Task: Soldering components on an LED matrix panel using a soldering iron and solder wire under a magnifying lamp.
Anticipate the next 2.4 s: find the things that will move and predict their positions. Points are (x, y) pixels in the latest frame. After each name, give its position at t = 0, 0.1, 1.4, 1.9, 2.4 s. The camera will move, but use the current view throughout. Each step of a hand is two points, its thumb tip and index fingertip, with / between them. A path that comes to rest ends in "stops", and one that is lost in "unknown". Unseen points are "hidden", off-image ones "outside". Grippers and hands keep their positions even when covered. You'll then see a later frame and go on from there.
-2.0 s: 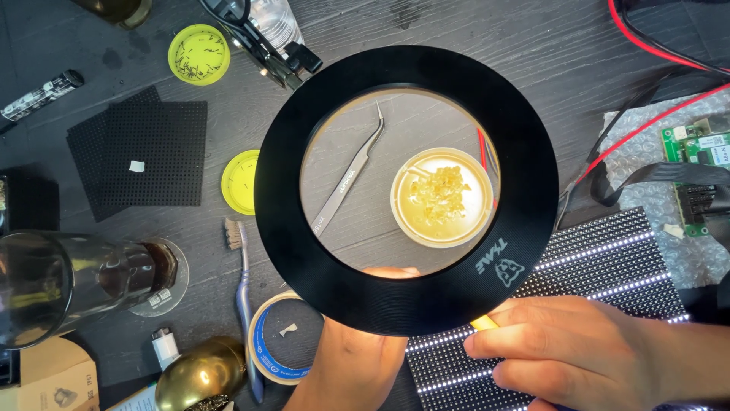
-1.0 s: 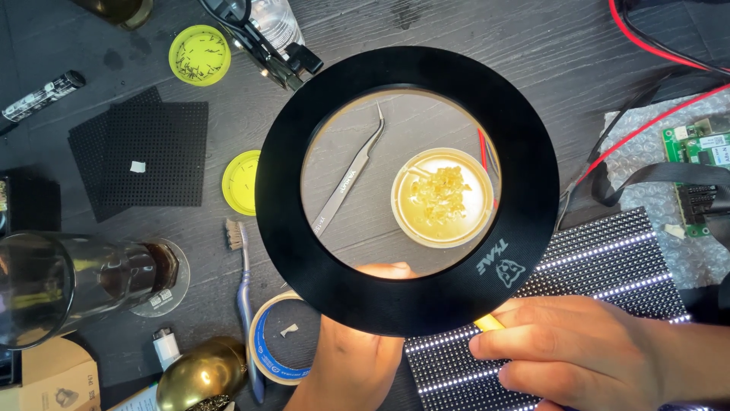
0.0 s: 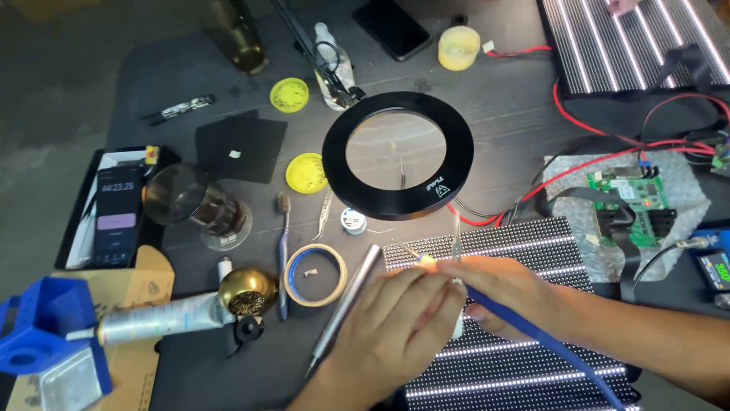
blue and yellow soldering iron: (465, 288) (464, 296) (461, 400) outside outside
straight silver tweezers: (457, 285) (453, 291) (455, 243) (460, 262) (457, 261)
left hand: (447, 301)/(454, 288) (449, 309)/(450, 298) outside/(481, 406) outside outside
right hand: (475, 313)/(443, 262) (475, 322)/(437, 267) (444, 250)/(423, 232) (446, 269)/(424, 249) (433, 263)/(413, 251)

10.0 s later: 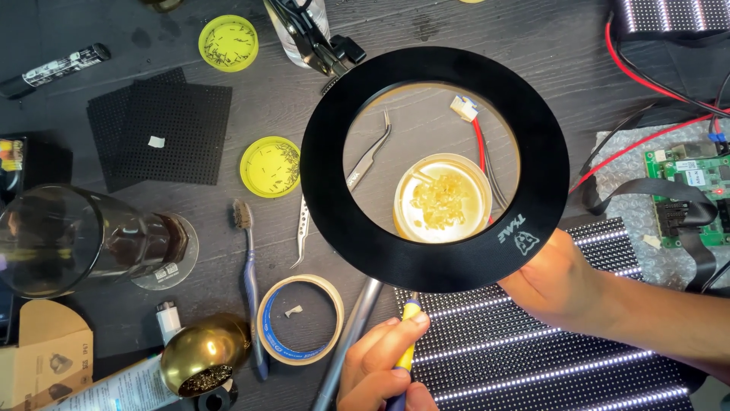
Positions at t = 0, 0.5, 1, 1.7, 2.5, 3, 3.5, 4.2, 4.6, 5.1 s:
blue and yellow soldering iron: (404, 361) (402, 359) (390, 377) outside outside outside outside outside stops
straight silver tweezers: hidden hidden (514, 260) (495, 290) (488, 288) (497, 290) (492, 288) (573, 346) (630, 387) (589, 315)
silver pen-shaped electric screwdriver: (348, 342) (348, 342) (348, 342) (348, 342) (348, 342) (348, 342) (348, 342) (348, 342) (355, 328) (333, 371)
left hand: (410, 383)/(400, 375) (410, 384)/(400, 377) outside outside unknown
right hand: (488, 260)/(477, 262) (482, 259)/(471, 261) (480, 260)/(476, 264) (471, 303)/(450, 288) (481, 305)/(460, 285) (486, 308)/(464, 290) (483, 306)/(461, 289) outside outside/(619, 383) (615, 337)/(586, 321)

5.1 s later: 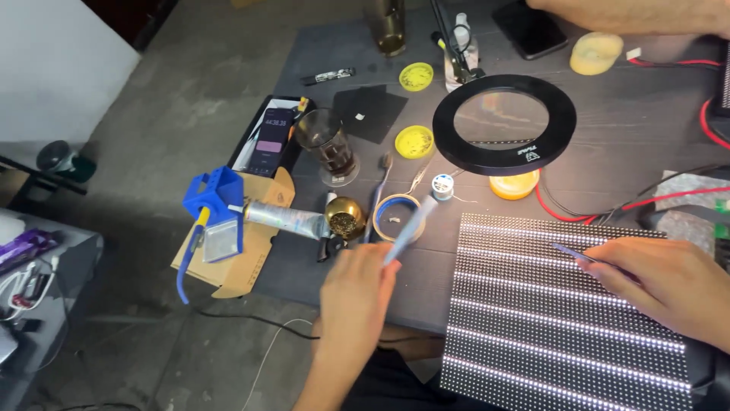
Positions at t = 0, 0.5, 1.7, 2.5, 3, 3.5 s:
straight silver tweezers: (584, 258) (583, 259) (576, 256) (534, 267) (462, 194) (453, 183)
silver pen-shaped electric screwdriver: (403, 241) (379, 192) (384, 196) (379, 203) stops
left hand: (394, 265)/(388, 249) (359, 235)/(372, 227) (375, 232)/(373, 213) (550, 282)/(553, 251) (463, 159)/(469, 154) (473, 189)/(457, 181)
right hand: (596, 272)/(584, 268) (591, 275)/(579, 265) (582, 273)/(576, 265) (565, 276)/(561, 297) (528, 274)/(529, 216) (519, 270)/(514, 214)

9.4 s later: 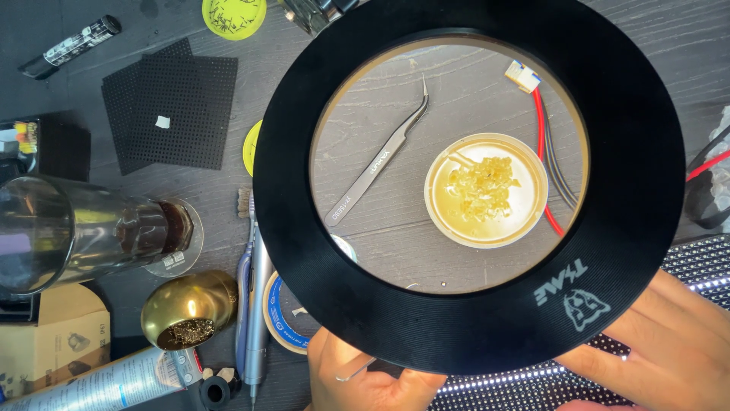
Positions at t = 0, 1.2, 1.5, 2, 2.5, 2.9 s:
left hand: (428, 346)/(390, 366) (424, 359)/(380, 371) (428, 351)/(385, 366) (423, 363)/(382, 374) (424, 359)/(384, 373) (418, 368)/(380, 377)

